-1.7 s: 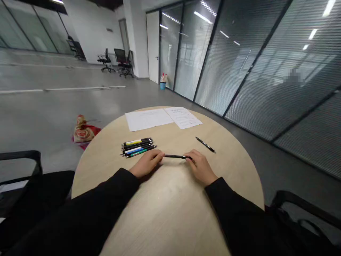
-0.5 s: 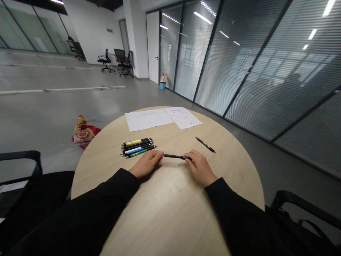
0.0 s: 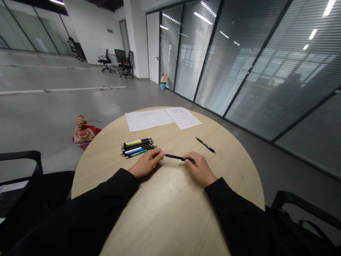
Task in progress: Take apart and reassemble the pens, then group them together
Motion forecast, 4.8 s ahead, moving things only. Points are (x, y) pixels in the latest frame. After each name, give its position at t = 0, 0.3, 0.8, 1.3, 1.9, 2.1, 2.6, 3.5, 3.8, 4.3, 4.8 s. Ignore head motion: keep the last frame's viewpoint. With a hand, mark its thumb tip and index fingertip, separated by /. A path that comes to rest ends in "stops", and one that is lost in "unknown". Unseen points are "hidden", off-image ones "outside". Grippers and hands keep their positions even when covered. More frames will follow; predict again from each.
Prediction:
black retractable pen: (177, 157) (175, 157) (167, 163) (169, 161) (169, 159) (169, 159) (169, 160) (168, 158) (167, 158) (178, 155) (197, 149)
left hand: (166, 154)/(160, 161) (165, 153)/(162, 158) (165, 151)/(162, 156) (170, 155)/(166, 158) (172, 155)/(169, 158) (172, 155)/(168, 158) (172, 156)/(167, 159) (170, 154)/(166, 157) (169, 153)/(165, 156) (171, 156)/(167, 158) (171, 157)/(168, 160)
right hand: (186, 160)/(182, 160) (184, 162)/(180, 162) (171, 182)/(166, 179) (172, 180)/(167, 178) (171, 178)/(167, 179) (171, 178)/(168, 179) (172, 178)/(168, 179) (172, 177)/(168, 179) (174, 176)/(170, 177) (183, 164)/(182, 160) (201, 153)/(202, 154)

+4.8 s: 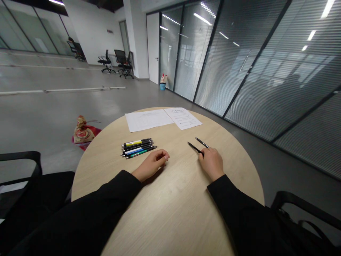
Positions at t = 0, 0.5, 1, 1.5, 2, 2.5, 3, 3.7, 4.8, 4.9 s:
black retractable pen: (139, 141) (139, 141) (139, 141) (139, 141) (140, 141) (142, 141) (143, 141) (170, 157) (176, 153) (176, 153)
left hand: (171, 157)/(168, 160) (172, 158)/(169, 163) (172, 159)/(170, 163) (168, 158)/(168, 159) (146, 146)/(147, 142) (146, 147)/(146, 146) (149, 144)/(153, 140) (169, 159)/(168, 157) (164, 155)/(164, 155) (163, 155)/(164, 154)
right hand: (202, 153)/(202, 154) (207, 152)/(208, 150) (207, 151)/(207, 151) (206, 151)/(207, 148) (197, 154)/(195, 155) (195, 155)/(194, 155) (194, 155)/(192, 156) (182, 164)/(180, 154) (190, 156)/(185, 154) (191, 156)/(186, 154)

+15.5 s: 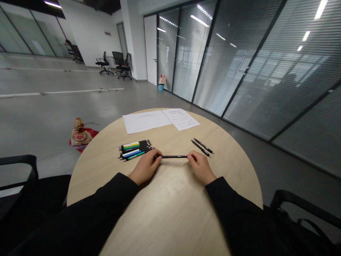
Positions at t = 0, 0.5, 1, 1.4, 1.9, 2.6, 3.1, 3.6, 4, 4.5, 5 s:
right hand: (188, 156)/(189, 162) (188, 155)/(189, 162) (188, 156)/(189, 162) (188, 157)/(188, 161) (189, 156)/(188, 160) (190, 156)/(188, 157) (188, 158)/(184, 158) (190, 156)/(187, 156) (187, 158)/(184, 157) stops

